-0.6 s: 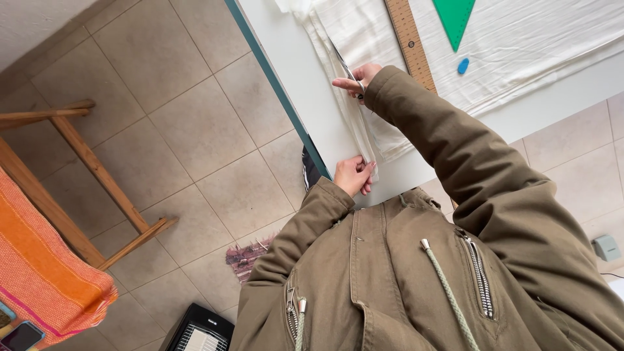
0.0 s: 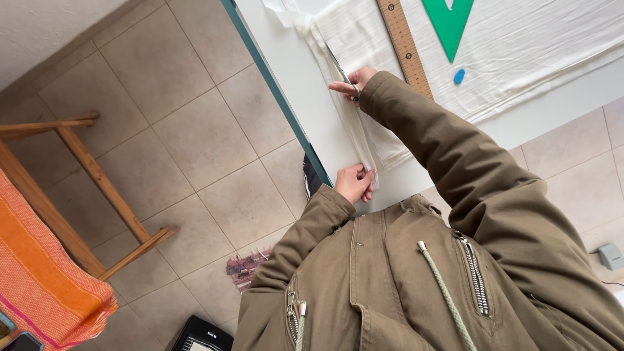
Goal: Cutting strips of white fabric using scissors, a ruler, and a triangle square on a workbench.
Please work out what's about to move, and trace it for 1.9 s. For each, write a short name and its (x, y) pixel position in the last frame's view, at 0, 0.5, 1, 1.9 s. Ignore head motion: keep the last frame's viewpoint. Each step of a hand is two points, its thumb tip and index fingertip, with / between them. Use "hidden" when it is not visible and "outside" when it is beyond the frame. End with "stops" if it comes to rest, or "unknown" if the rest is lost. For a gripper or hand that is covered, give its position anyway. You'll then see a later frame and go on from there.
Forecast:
metal scissors: (344, 77) (340, 69) (337, 64) (332, 53)
right hand: (328, 88)/(347, 98) (323, 79)/(342, 89) (319, 73)/(339, 84) (314, 65)/(335, 74)

